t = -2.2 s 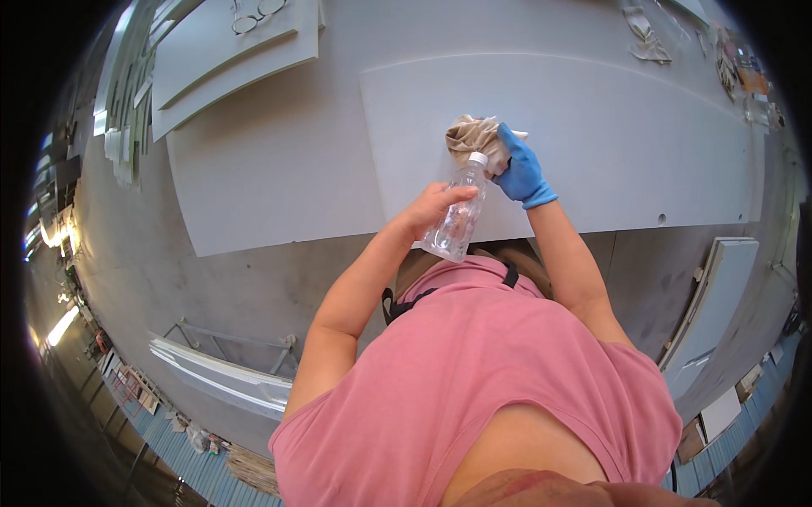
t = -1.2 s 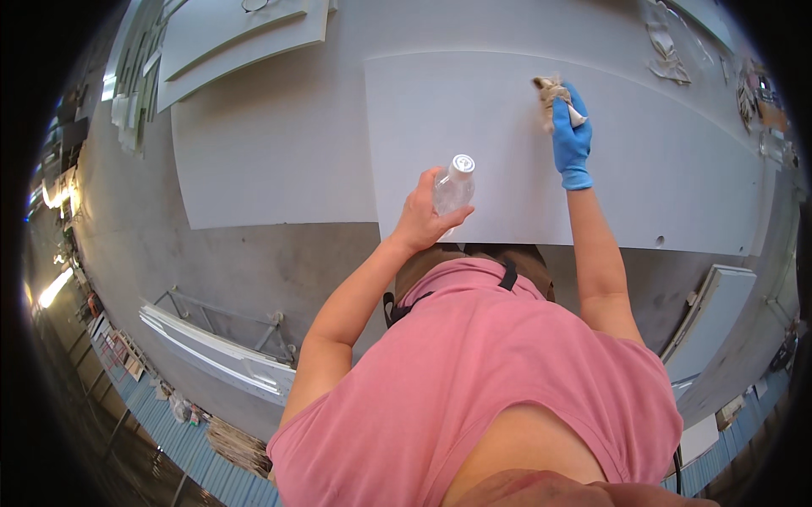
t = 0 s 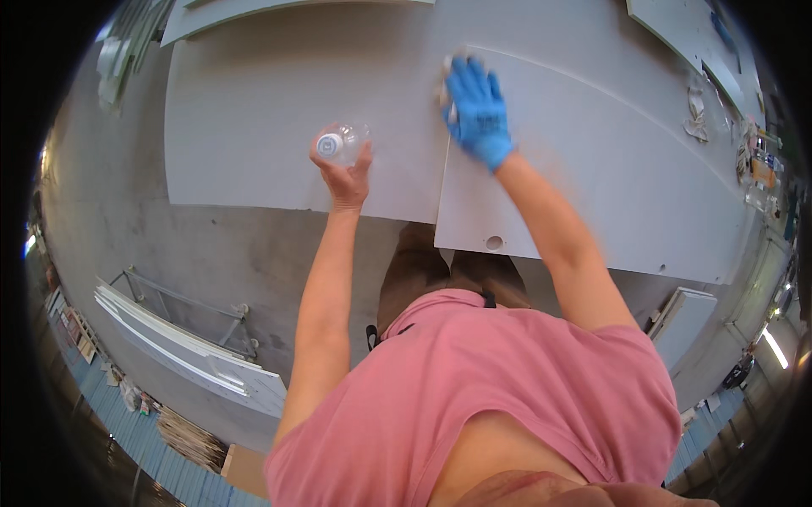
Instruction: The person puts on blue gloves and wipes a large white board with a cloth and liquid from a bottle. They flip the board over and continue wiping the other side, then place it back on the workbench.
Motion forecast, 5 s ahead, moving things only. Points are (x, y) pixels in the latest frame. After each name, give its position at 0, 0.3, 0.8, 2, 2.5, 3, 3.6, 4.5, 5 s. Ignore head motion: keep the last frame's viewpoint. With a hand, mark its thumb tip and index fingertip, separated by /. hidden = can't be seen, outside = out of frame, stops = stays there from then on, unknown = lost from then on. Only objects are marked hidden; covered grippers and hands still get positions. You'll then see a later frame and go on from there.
crumpled off-white wiping cloth: (455, 84) (440, 131) (436, 226) (606, 158) (567, 78) (594, 99) (692, 170) (645, 162) (472, 97)
left hand: (371, 144)/(324, 133) (369, 145)/(322, 136) (370, 139)/(323, 131) (361, 137)/(319, 132) (340, 146)/(299, 142) (323, 151)/(283, 148) (313, 204)/(280, 220) (321, 205)/(307, 219) (341, 216)/(332, 225)
right hand: (447, 108)/(446, 76) (442, 142)/(437, 112) (440, 241)/(428, 216) (595, 149)/(603, 149) (569, 90)/(569, 77) (591, 100)/(596, 96) (684, 170)/(690, 165) (632, 160)/(636, 156) (468, 115)/(473, 92)

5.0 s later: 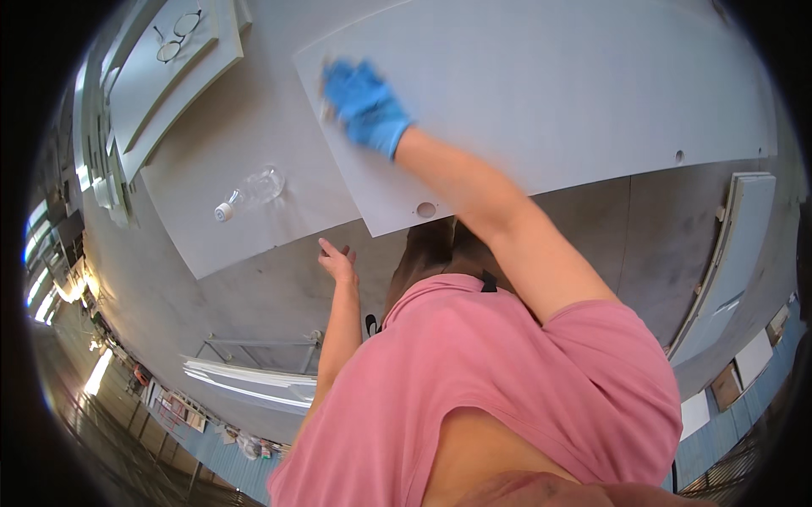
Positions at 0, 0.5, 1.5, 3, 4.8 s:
crumpled off-white wiping cloth: (336, 87) (648, 143) (439, 190) (651, 117) (619, 14)
left hand: (319, 236)/(323, 244) (331, 233)/(335, 238) (331, 235)/(333, 241) (477, 207)/(464, 217) (553, 195)/(545, 198)
right hand: (345, 104)/(334, 83) (624, 141)/(636, 126) (453, 208)/(454, 183) (648, 134)/(657, 111) (624, 31)/(616, 4)

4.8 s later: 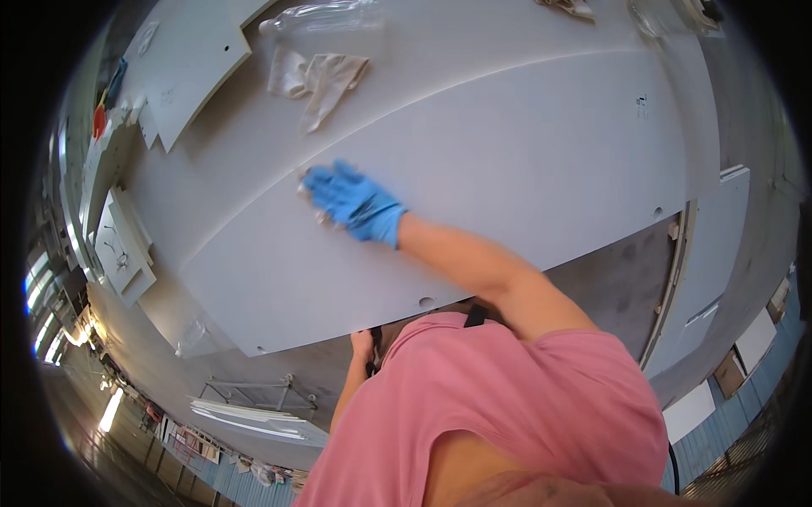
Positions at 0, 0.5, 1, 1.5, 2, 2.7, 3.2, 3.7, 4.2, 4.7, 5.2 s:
crumpled off-white wiping cloth: (317, 193) (554, 70) (495, 143) (348, 291) (524, 243) (478, 256) (650, 199) (681, 183) (676, 185) (669, 178) (635, 47)
left hand: (364, 316)/(366, 314) (372, 311)/(379, 309) (370, 317)/(372, 313) (365, 312)/(367, 311) (367, 311)/(365, 309) (386, 306)/(383, 306) (452, 297)/(444, 296) (513, 206)/(509, 155) (506, 207)/(501, 152) (514, 208)/(508, 153) (507, 221)/(500, 165)
right hand: (328, 209)/(311, 182) (541, 75)/(550, 54) (494, 169)/(491, 144) (355, 302)/(341, 290) (511, 252)/(524, 236) (476, 274)/(479, 245) (636, 207)/(646, 195) (666, 194)/(679, 179) (665, 189)/(678, 181) (656, 184)/(669, 172) (627, 60)/(635, 43)

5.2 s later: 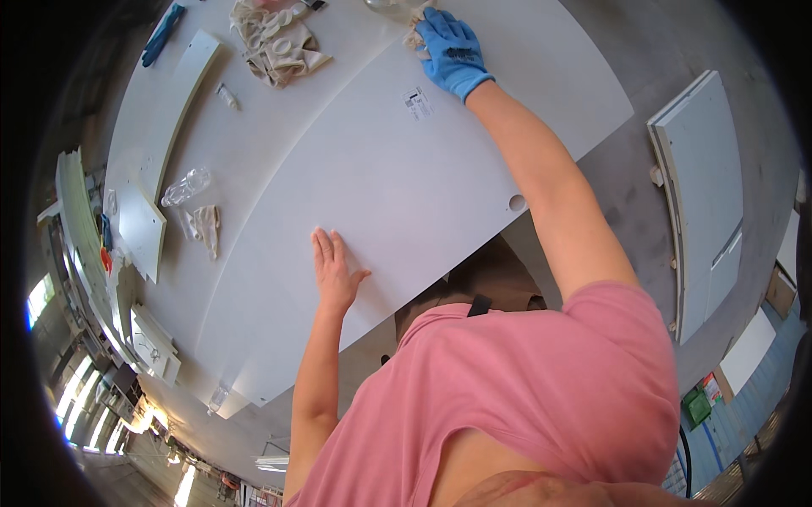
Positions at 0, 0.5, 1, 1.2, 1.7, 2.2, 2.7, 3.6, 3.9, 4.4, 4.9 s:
crumpled off-white wiping cloth: (422, 29) (499, 102) (428, 31) (476, 69) (511, 180) (538, 169) (459, 56) (444, 38) (302, 129) (435, 31) (293, 300)
right hand: (423, 49)/(421, 23) (505, 124)/(498, 99) (430, 43)/(432, 17) (484, 81)/(473, 59) (509, 200)/(511, 180) (522, 192)/(529, 164) (450, 85)/(463, 53) (444, 65)/(442, 35) (299, 156)/(288, 128) (419, 47)/(421, 22) (305, 306)/(286, 300)

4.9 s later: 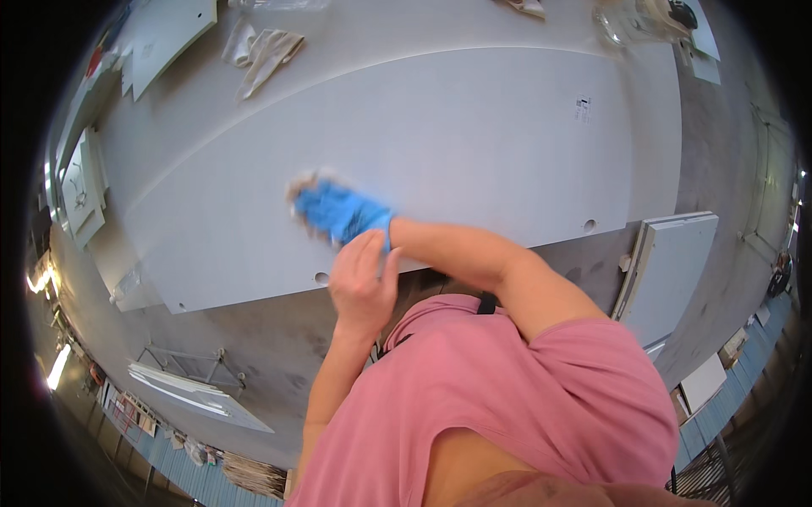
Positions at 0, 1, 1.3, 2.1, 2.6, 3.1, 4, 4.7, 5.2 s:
crumpled off-white wiping cloth: (311, 203) (466, 123) (479, 197) (477, 136) (493, 209) (547, 87) (560, 166) (616, 163) (509, 213)
left hand: (393, 250)/(381, 231) (449, 242)/(436, 219) (441, 247)/(428, 226) (451, 242)/(437, 223) (476, 238)/(463, 218) (430, 217)/(409, 166) (426, 223)/(402, 168) (422, 221)/(399, 167) (424, 212)/(400, 158)
right hand: (322, 217)/(302, 200) (462, 155)/(455, 122) (481, 219)/(468, 196) (469, 156)/(467, 126) (490, 232)/(479, 208) (527, 105)/(541, 73) (549, 186)/(551, 159) (609, 178)/(617, 160) (499, 238)/(499, 213)

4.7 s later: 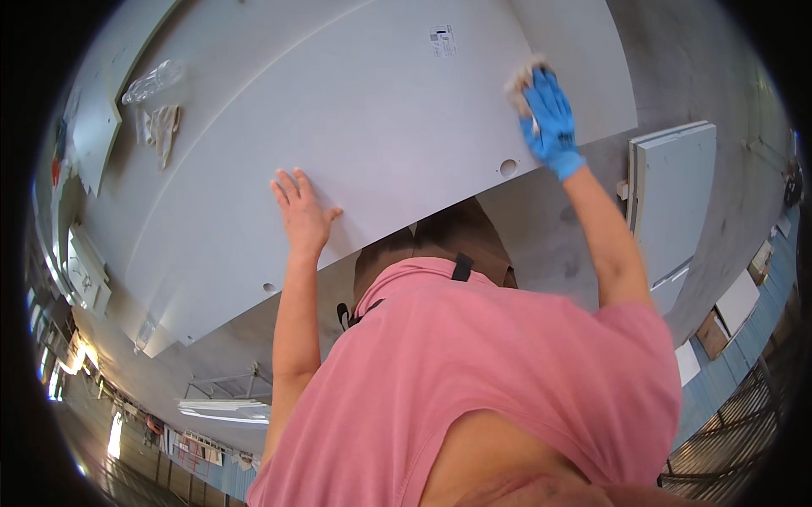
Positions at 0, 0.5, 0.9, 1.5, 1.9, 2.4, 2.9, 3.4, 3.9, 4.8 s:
crumpled off-white wiping cloth: (529, 87) (410, 181) (504, 159) (368, 217) (419, 183) (270, 269) (397, 176) (246, 99) outside (159, 208)
left hand: (335, 211)/(295, 171) (334, 203)/(294, 162) (335, 202)/(294, 162) (328, 194)/(297, 162) (269, 259)/(253, 251) (302, 311)/(292, 310) (279, 282)/(290, 275) (260, 283)/(281, 271) (272, 274)/(292, 266) (227, 315)/(240, 302)
right hand: (528, 107)/(527, 84) (407, 210)/(397, 185) (485, 180)/(496, 157) (372, 248)/(352, 231) (422, 205)/(413, 178) (299, 285)/(266, 280) (390, 202)/(385, 168) (248, 110)/(240, 90) (398, 2)/outside (166, 219)/(150, 202)

